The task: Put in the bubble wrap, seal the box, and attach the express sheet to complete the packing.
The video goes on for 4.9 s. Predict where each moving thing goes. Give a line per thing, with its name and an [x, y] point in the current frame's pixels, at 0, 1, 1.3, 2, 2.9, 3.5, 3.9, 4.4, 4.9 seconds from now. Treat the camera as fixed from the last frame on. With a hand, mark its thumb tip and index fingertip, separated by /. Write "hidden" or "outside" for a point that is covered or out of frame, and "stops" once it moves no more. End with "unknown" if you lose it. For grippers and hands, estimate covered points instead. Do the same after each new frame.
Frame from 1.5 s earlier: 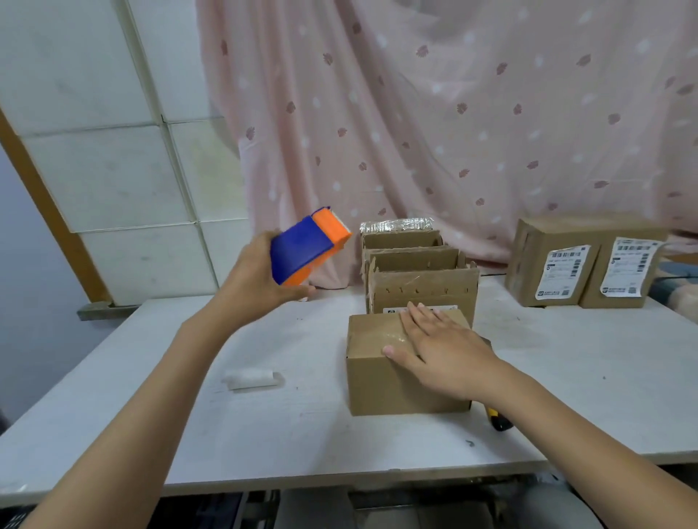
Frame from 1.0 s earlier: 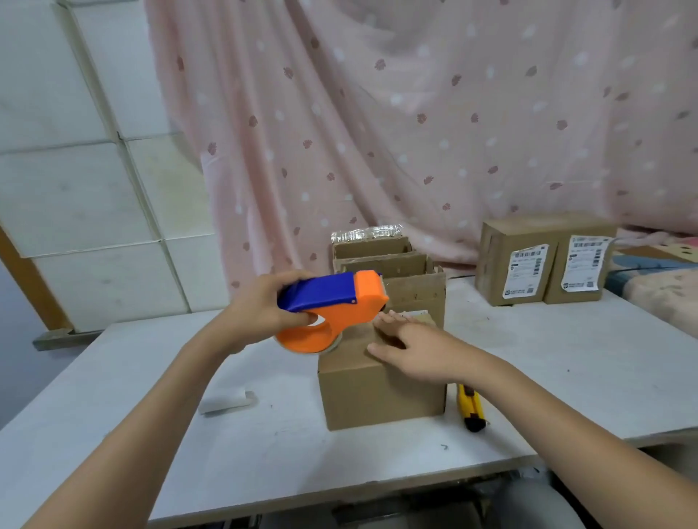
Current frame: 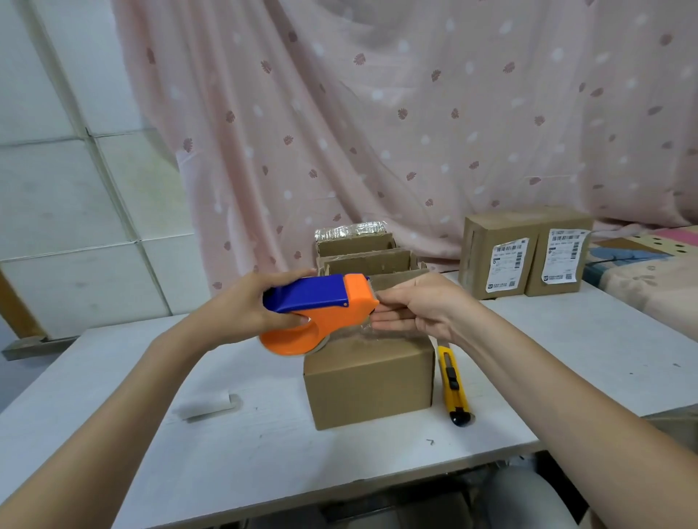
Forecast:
orange and blue tape dispenser: [317, 311] [290, 335] [291, 335] [293, 338] [289, 338] [258, 356] [256, 357] [214, 362] [234, 355]
left hand: [310, 317]/[321, 269] [273, 335]/[304, 296] [279, 334]/[309, 296] [278, 336]/[317, 299] [271, 342]/[310, 299] [251, 359]/[279, 316] [251, 365]/[273, 317] [198, 361]/[242, 320] [213, 320]/[278, 333]
right hand: [373, 300]/[370, 308] [440, 315]/[438, 321] [439, 320]/[441, 329] [436, 343]/[444, 355] [343, 367]/[352, 323] [330, 363]/[346, 307] [315, 368]/[322, 319] [316, 368]/[313, 322] [315, 368]/[306, 328]

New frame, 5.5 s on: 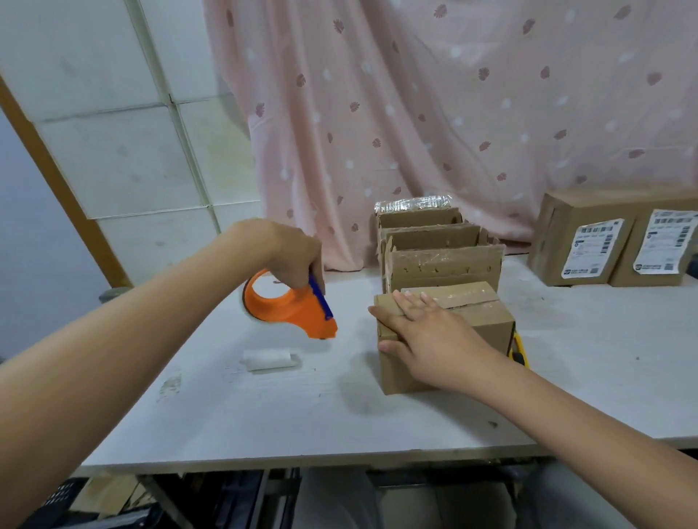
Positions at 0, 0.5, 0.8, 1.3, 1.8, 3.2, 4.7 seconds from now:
orange and blue tape dispenser: [293, 304] [331, 287] [335, 304] [328, 312] stops
small brown cardboard box: [444, 338] [441, 338] [440, 337] [440, 336] [443, 336] [447, 338] [418, 331]
left hand: [293, 269]/[323, 292] [321, 288]/[331, 267] [330, 321]/[342, 294] [359, 318]/[353, 312] [378, 327]/[368, 312] [401, 307]/[393, 321] [382, 310]/[378, 317]
right hand: [378, 335]/[369, 297] [375, 338]/[368, 294] [375, 341]/[382, 291] [375, 338]/[383, 288] [376, 338]/[384, 288] [484, 281]/[489, 309] [416, 296]/[436, 323]

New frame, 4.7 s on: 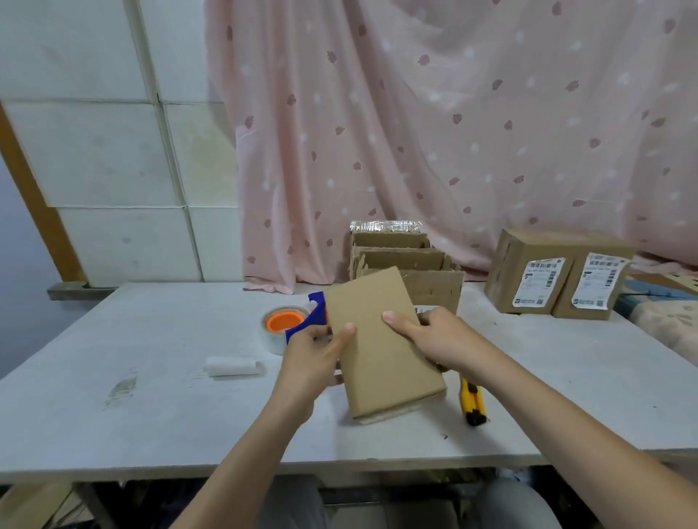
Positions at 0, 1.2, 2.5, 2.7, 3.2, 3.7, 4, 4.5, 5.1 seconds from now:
small brown cardboard box: [383, 345] [381, 381] stops
white shipping label: [232, 366] [239, 365] [320, 316] [365, 323] [390, 331] [388, 340] [389, 345] [386, 348] [382, 352]
left hand: [351, 323]/[347, 329] [227, 375]/[235, 356] [317, 335]/[342, 312] [361, 347]/[385, 323] [378, 362]/[386, 342] [380, 372]/[395, 365] [381, 377]/[403, 371] [383, 374]/[393, 373] [385, 321]/[360, 323]
right hand: [383, 311]/[400, 339] [356, 339]/[363, 322] [341, 299]/[341, 294] [367, 314]/[360, 302] [396, 299]/[395, 304] [380, 319]/[383, 309] [378, 325]/[384, 312] [380, 329]/[395, 310] [375, 331]/[386, 331]

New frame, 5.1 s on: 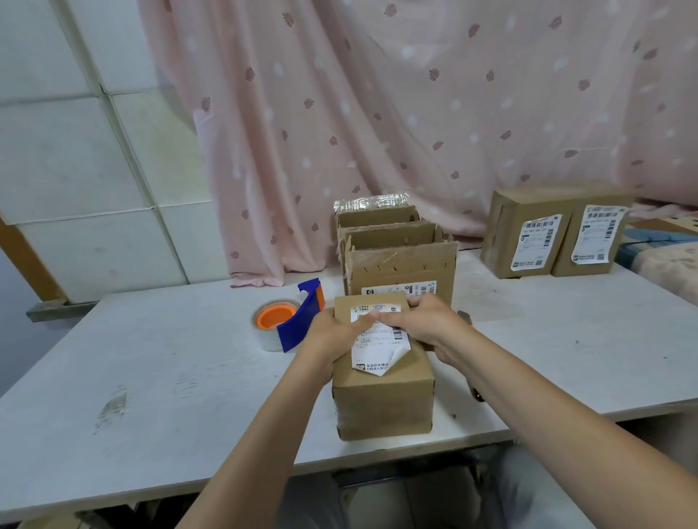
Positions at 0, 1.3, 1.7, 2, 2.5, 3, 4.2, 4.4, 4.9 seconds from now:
left hand: [379, 305]/[354, 309] [359, 305]/[336, 309] [361, 302]/[348, 310] [393, 346]/[373, 321] [388, 377]/[377, 329] [383, 367]/[353, 331] [357, 313]/[342, 319] [390, 355]/[366, 325] [384, 348]/[357, 335]
right hand: [370, 316]/[382, 314] [369, 342]/[389, 328] [390, 364]/[385, 350] [392, 363]/[385, 347] [405, 369]/[390, 353] [368, 326]/[388, 326] [387, 314]/[391, 322] [386, 312]/[392, 323] [392, 367]/[388, 354]

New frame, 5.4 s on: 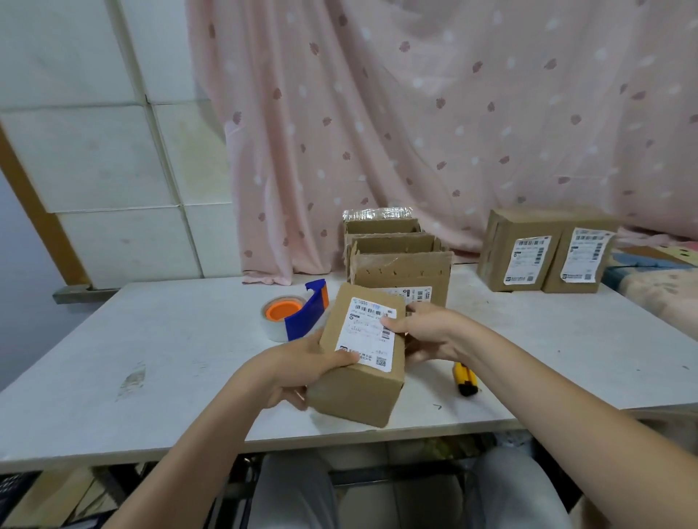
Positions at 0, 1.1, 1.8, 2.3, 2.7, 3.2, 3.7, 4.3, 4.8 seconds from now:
small brown cardboard box: [359, 354] [390, 337] [548, 273] [522, 258] [501, 269] [489, 256] [477, 237] [473, 247] [472, 249]
white shipping label: [366, 334] [387, 363] [552, 296] [529, 274] [503, 285] [491, 274] [481, 250] [475, 261] [476, 263]
left hand: [358, 352]/[340, 327] [365, 355]/[359, 315] [522, 292]/[516, 257] [505, 272]/[495, 248] [500, 265]/[492, 217] [480, 254]/[476, 220] [470, 235]/[459, 203] [462, 242]/[457, 213] [476, 231]/[488, 216]
right hand: [382, 326]/[381, 325] [422, 343]/[426, 299] [585, 269]/[589, 227] [533, 245]/[523, 211] [509, 255]/[492, 214] [505, 260]/[506, 217] [491, 232]/[482, 193] [510, 253]/[507, 203] [533, 252]/[540, 207]

